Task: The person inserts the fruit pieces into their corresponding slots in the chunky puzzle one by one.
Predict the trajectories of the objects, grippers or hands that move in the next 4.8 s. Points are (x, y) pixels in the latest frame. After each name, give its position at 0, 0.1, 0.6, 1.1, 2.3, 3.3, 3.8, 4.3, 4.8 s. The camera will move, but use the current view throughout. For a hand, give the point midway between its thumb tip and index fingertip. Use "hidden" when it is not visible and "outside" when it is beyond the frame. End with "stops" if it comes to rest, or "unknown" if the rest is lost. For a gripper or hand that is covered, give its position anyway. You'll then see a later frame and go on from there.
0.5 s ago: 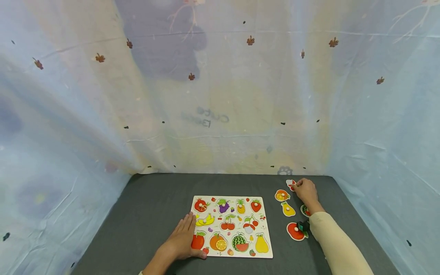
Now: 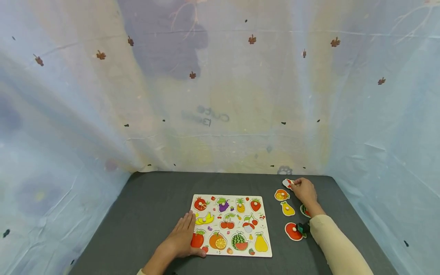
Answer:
red and white lychee puzzle piece: (289, 184) (288, 183) (282, 183) (277, 187) (263, 206) (252, 221) (250, 223) stops
right hand: (292, 186) (291, 186) (284, 184) (277, 187) (262, 204) (251, 219) (249, 222) stops

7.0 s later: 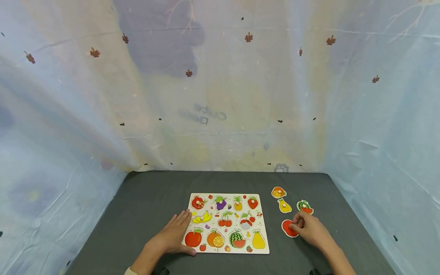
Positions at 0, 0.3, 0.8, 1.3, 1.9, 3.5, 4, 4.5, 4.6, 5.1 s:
red apple puzzle piece: (290, 228) (290, 229) (289, 229) (283, 223) (267, 221) (226, 223) (218, 224) (208, 227) (206, 227) (200, 231)
right hand: (290, 227) (289, 229) (289, 229) (282, 224) (266, 222) (224, 224) (216, 225) (206, 228) (204, 229) (198, 232)

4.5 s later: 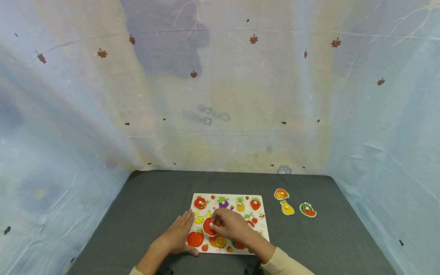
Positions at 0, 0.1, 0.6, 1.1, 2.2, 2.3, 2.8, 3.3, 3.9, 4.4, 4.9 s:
red apple puzzle piece: (210, 227) (208, 227) (202, 231) (198, 234) (194, 238) stops
right hand: (208, 228) (207, 229) (200, 231) (196, 235) (192, 238) (192, 238) (192, 239) (192, 238) (192, 239) (196, 238) (209, 229)

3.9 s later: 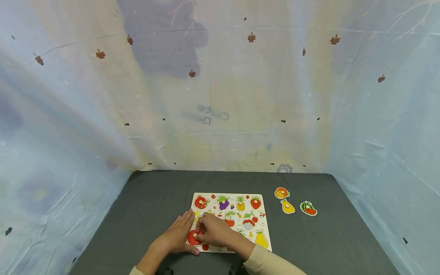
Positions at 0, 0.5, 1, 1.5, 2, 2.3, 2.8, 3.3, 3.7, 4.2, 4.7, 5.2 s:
right hand: (193, 238) (196, 237) (210, 228) (223, 221) (238, 215) (247, 211) (258, 203) (266, 197) (274, 195) (280, 193) stops

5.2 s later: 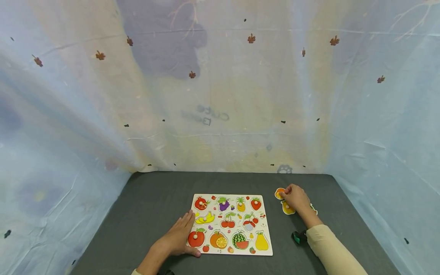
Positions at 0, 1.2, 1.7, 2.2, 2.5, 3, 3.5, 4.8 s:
orange fruit puzzle piece: (281, 194) (273, 192) (265, 194) (260, 198) (256, 201) (249, 206) (242, 212) (229, 224)
right hand: (282, 196) (273, 193) (265, 195) (259, 199) (255, 203) (248, 208) (241, 213) (229, 225)

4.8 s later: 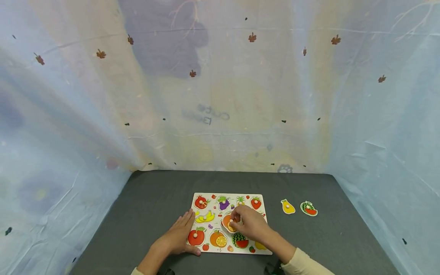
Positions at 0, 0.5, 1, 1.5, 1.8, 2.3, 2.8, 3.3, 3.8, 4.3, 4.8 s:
orange fruit puzzle piece: (229, 223) (225, 230) (219, 237) stops
right hand: (228, 224) (223, 231) (217, 237) (216, 239) (215, 239) (215, 239) (217, 240) (222, 239) (232, 231) (244, 225) (257, 219)

